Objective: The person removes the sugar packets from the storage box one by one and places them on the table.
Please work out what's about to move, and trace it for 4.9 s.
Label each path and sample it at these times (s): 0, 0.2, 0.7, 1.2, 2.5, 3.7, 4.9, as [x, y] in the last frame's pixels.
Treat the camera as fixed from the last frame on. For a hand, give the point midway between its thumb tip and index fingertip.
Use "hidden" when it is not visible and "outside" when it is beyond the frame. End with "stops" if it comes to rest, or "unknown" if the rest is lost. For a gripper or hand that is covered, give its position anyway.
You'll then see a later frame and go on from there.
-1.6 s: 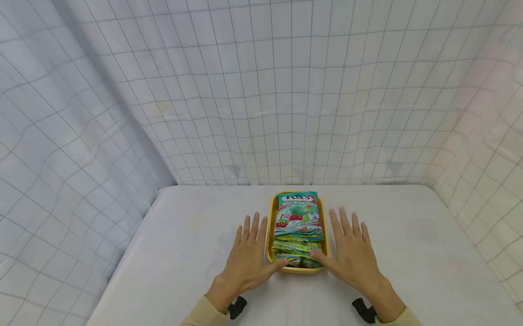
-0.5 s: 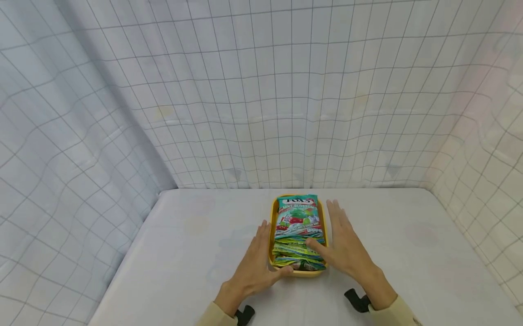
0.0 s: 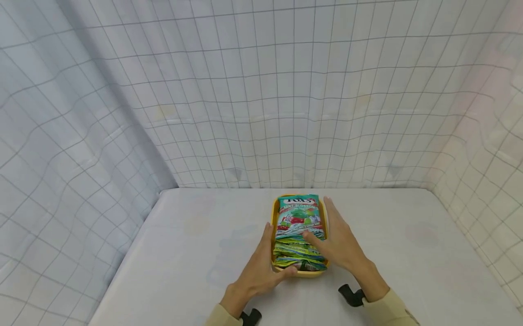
teal Fox's candy packet: [299, 217] [299, 217] [299, 217] [297, 217] [298, 215] [300, 215] [325, 206]
right hand: [306, 215] [305, 212] [300, 209] [297, 209] [298, 212] [299, 209] [326, 203]

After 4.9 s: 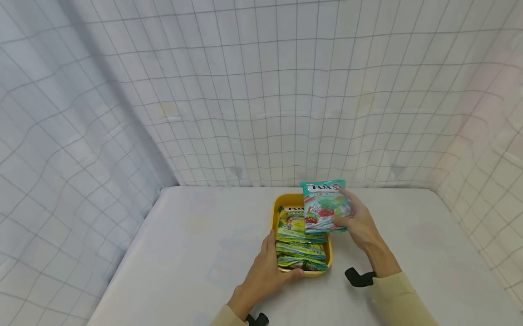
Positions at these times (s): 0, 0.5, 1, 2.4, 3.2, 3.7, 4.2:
teal Fox's candy packet: [326, 206] [342, 206] [353, 214] [347, 227] stops
right hand: [328, 203] [345, 203] [355, 210] [350, 218] [346, 208] [337, 205] [325, 203]

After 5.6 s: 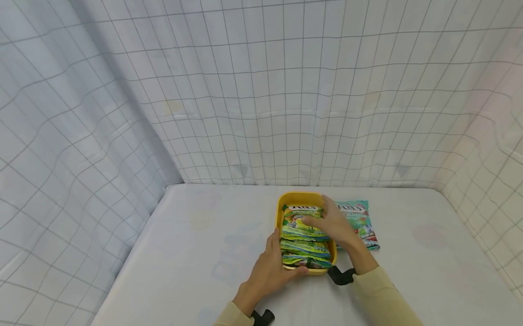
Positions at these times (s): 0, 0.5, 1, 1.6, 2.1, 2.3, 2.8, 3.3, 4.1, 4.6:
right hand: [304, 206] [302, 207] [303, 209] [302, 215] [302, 214] [302, 214] [299, 216] [297, 214] [301, 213] [308, 211]

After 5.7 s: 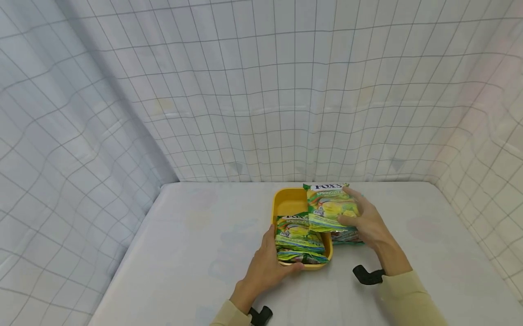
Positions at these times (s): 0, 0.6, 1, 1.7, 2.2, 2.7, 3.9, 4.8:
green and yellow Fox's candy packet: [332, 207] [355, 204] [365, 205] [382, 208] [390, 213] [395, 217] [391, 221] [393, 222]
right hand: [332, 202] [355, 199] [363, 200] [381, 204] [388, 208] [392, 211] [394, 212] [379, 199]

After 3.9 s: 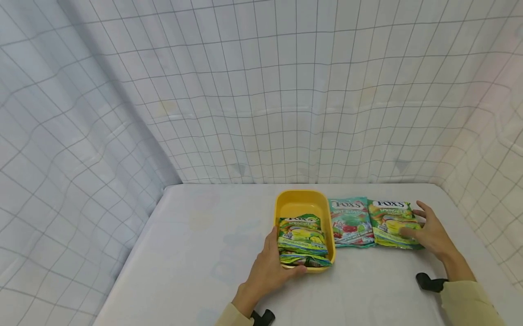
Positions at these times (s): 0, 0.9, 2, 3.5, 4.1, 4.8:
right hand: [399, 214] [383, 201] [354, 201] [322, 199] [314, 204] [304, 210]

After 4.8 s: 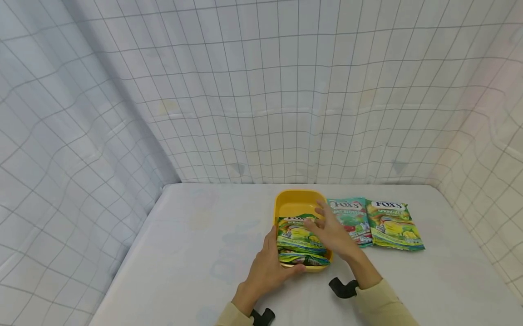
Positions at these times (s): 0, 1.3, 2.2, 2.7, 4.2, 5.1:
green and yellow Fox's candy packet: [301, 235] [299, 232] [298, 232] [298, 231] [302, 225] [319, 220]
right hand: [303, 209] [300, 216] [300, 219] [294, 220] [300, 215] [318, 211]

